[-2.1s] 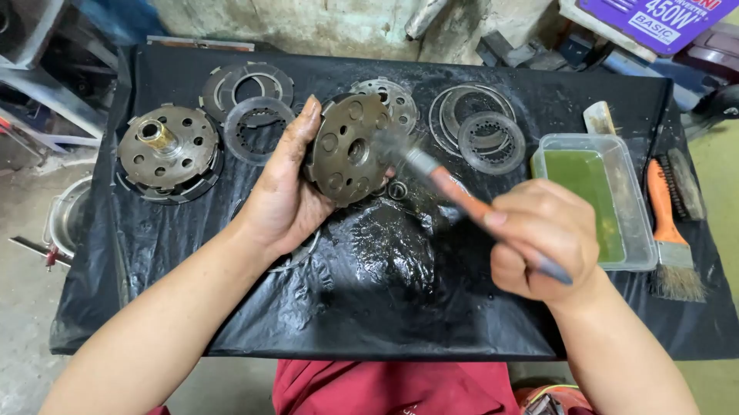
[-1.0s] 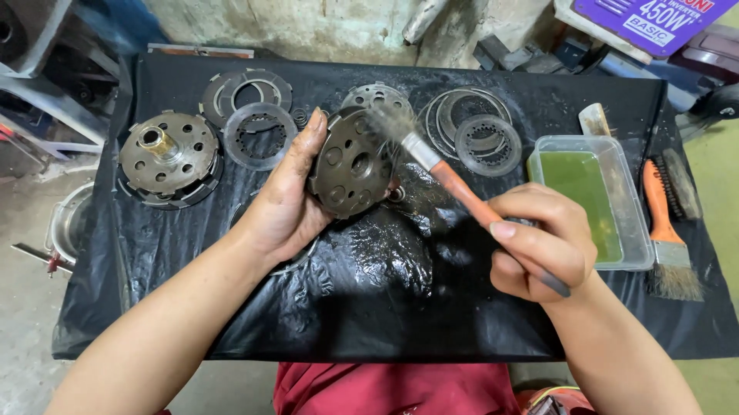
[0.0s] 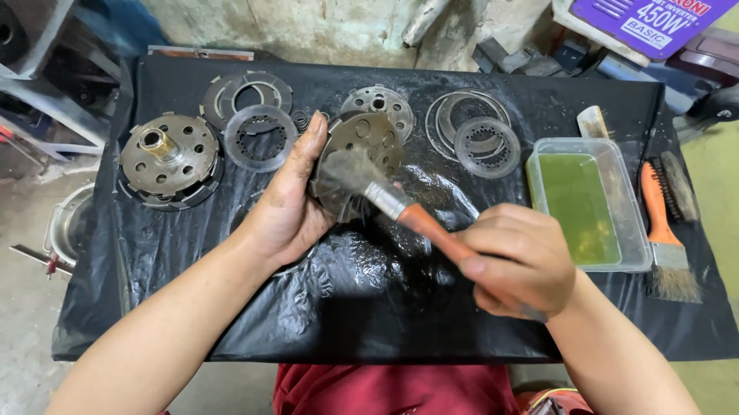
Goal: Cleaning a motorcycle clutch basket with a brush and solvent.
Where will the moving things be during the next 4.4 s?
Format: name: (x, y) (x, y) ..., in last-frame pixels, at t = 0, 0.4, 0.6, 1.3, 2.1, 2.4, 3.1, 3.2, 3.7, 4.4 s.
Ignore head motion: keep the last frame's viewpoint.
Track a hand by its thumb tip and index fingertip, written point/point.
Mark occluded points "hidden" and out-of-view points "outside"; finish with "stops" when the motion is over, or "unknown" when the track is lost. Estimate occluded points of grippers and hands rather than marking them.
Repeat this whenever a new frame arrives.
orange and gray paintbrush: (425, 226) (439, 209) (420, 246) (443, 207) (422, 227) (423, 223) (427, 222) (443, 196) (440, 193) (437, 224)
round clutch plate with geared hub: (356, 165) (352, 165) (352, 160) (350, 160) (353, 159) (352, 159) (351, 159) (350, 158) (348, 153) (346, 153)
left hand: (319, 121)/(369, 133) (317, 121)/(363, 124) (314, 116)/(377, 116) (315, 114)/(369, 114) (312, 115)/(373, 118) (311, 116)/(361, 118) (313, 114)/(357, 117) (313, 113)/(362, 116) (307, 107)/(354, 109) (302, 108)/(360, 113)
right hand: (472, 283)/(460, 261) (483, 279)/(471, 245) (449, 275)/(447, 259) (473, 267)/(457, 223) (450, 276)/(439, 244) (450, 265)/(441, 231) (441, 271)/(440, 236) (460, 246)/(458, 210) (454, 238)/(451, 209) (458, 270)/(445, 239)

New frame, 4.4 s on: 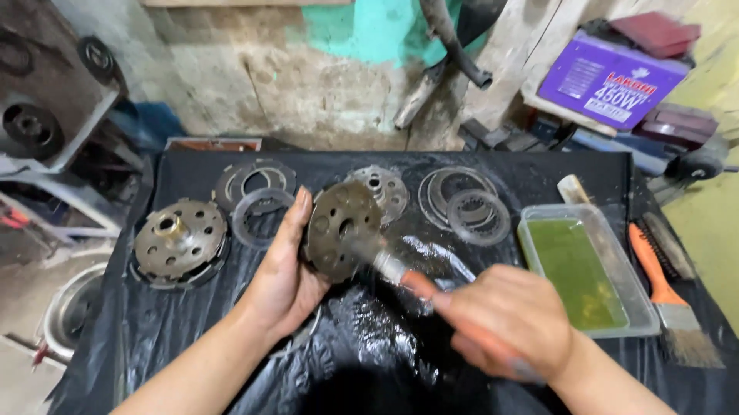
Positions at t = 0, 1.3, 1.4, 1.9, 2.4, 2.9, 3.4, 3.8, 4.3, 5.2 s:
orange and gray paintbrush: (430, 293) (421, 314) (433, 280) (432, 280) (439, 280) (428, 291) (423, 306) (424, 289) (423, 308) (432, 288)
round clutch plate with geared hub: (343, 229) (342, 229) (341, 228) (341, 230) (352, 242) (348, 237) (344, 236) (348, 239) (345, 232) (343, 231)
left hand: (304, 194)/(355, 194) (300, 197)/(357, 188) (300, 194)/(343, 188) (302, 196)/(347, 189) (324, 210)/(355, 215) (299, 199)/(358, 196) (299, 197)/(360, 194) (303, 199)/(354, 202) (298, 196)/(369, 191) (310, 205)/(333, 208)
right hand: (453, 338)/(438, 307) (445, 357)/(427, 320) (455, 324)/(440, 288) (452, 323)/(444, 287) (463, 321)/(450, 288) (456, 341)/(439, 302) (449, 354)/(433, 318) (446, 342)/(435, 305) (454, 362)/(435, 320) (460, 336)/(441, 296)

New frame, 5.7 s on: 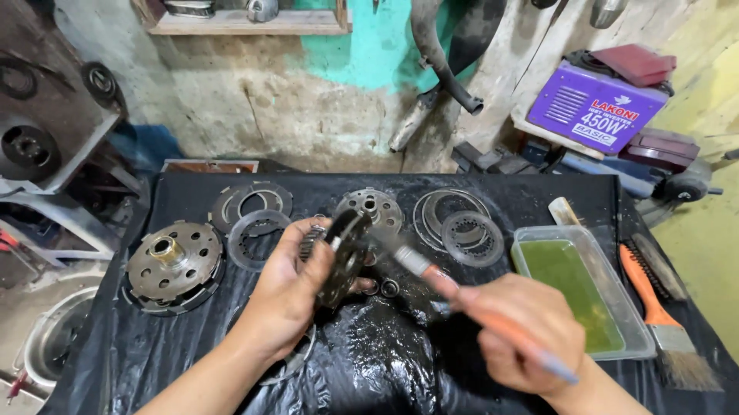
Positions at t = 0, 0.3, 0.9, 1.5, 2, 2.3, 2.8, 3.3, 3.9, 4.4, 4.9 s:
orange and gray paintbrush: (453, 292) (459, 277) (449, 301) (456, 297) (476, 294) (490, 281) (441, 321) (453, 320) (535, 252) (572, 228) (608, 217)
round clutch plate with geared hub: (341, 258) (347, 257) (353, 270) (342, 258) (344, 263) (351, 266) (346, 264) stops
left hand: (325, 248)/(330, 231) (366, 284)/(332, 227) (394, 324)/(331, 227) (385, 306)/(321, 217) (388, 313)/(322, 221) (392, 322)/(328, 224) (305, 236)/(337, 229) (280, 222)/(360, 218) (284, 221)/(360, 216) (288, 224)/(360, 219) (287, 226)/(362, 220)
right hand: (488, 338)/(466, 305) (491, 317)/(473, 281) (456, 351)/(454, 309) (476, 344)/(458, 301) (491, 312)/(493, 285) (506, 288)/(537, 279) (463, 350)/(458, 346) (469, 357)/(470, 334) (551, 248)/(546, 239) (572, 210)/(589, 222) (630, 189)/(646, 200)

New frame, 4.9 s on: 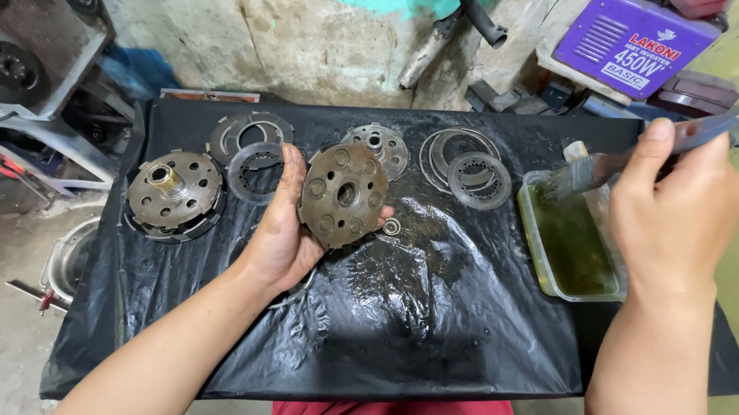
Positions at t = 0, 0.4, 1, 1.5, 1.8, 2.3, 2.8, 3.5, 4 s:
orange and gray paintbrush: (629, 158) (591, 173) (634, 156) (580, 167) (451, 209) (452, 199) (451, 249) (448, 218) (426, 270)
left hand: (286, 150)/(366, 151) (286, 152)/(365, 151) (285, 150)/(364, 150) (287, 148)/(366, 149) (302, 152)/(373, 156) (308, 156)/(385, 169) (298, 151)/(365, 155) (306, 154)/(382, 159) (297, 150)/(375, 160)
right hand: (661, 127)/(676, 140) (603, 139)/(622, 159) (692, 125)/(684, 137) (640, 164)/(639, 166) (494, 213)/(484, 202) (490, 209)/(475, 194) (474, 273)/(463, 253) (470, 254)/(462, 227) (451, 311)/(437, 282)

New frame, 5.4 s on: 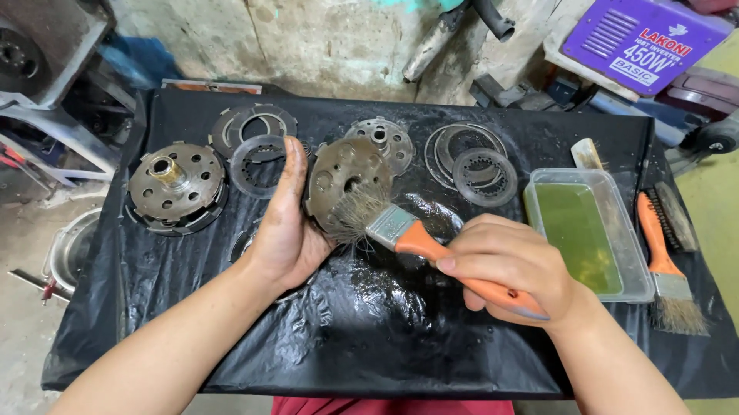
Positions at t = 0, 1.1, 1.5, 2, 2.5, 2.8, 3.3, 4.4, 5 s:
orange and gray paintbrush: (434, 251) (432, 220) (425, 261) (437, 234) (464, 236) (453, 257) (529, 232) (524, 233) (519, 235)
round clutch plate with geared hub: (349, 188) (359, 202) (349, 187) (345, 189) (346, 187) (353, 192) (351, 221) (337, 339) (326, 343)
left hand: (287, 135)/(371, 142) (304, 149)/(383, 156) (286, 140)/(376, 148) (283, 142)/(367, 140) (291, 142)/(366, 145) (308, 149)/(367, 151) (362, 265)/(361, 183) (292, 379)/(376, 320) (305, 336)/(355, 331)
right hand: (453, 299)/(441, 269) (459, 272)/(446, 236) (449, 288)/(431, 278) (455, 258)/(444, 244) (483, 287)/(467, 247) (462, 291)/(449, 261) (547, 255)/(534, 219) (538, 258)/(523, 221) (533, 261)/(524, 224)

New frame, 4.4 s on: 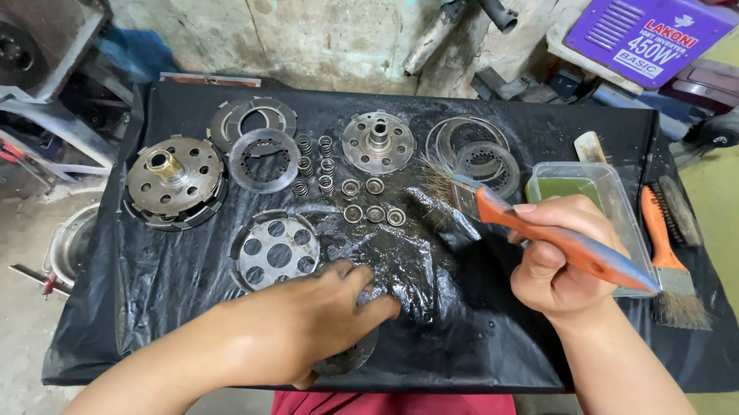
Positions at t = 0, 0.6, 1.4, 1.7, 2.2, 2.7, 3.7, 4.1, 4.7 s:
orange and gray paintbrush: (527, 227) (522, 230) (514, 229) (513, 227) (529, 219) (534, 219) (656, 153) (602, 162) (623, 154)
round clutch plate with geared hub: (337, 334) (326, 338) (324, 339) (318, 333) stops
silver clutch basket with round holes: (275, 252) (275, 252) (275, 252) (275, 252) (276, 246) (275, 248) (345, 183) stops
left hand: (292, 375)/(377, 315) (305, 331)/(355, 326) (293, 338)/(345, 333) (294, 300)/(327, 239) (325, 288)/(300, 226) (310, 275)/(287, 224) (306, 134)/(353, 138) (298, 136)/(355, 141) (309, 149)/(321, 152)
right hand: (541, 252)/(525, 216) (536, 255)/(527, 218) (529, 256)/(518, 216) (526, 250)/(516, 213) (544, 243)/(528, 206) (549, 245)/(537, 208) (709, 119)/(683, 133) (605, 142)/(610, 174) (632, 129)/(644, 168)

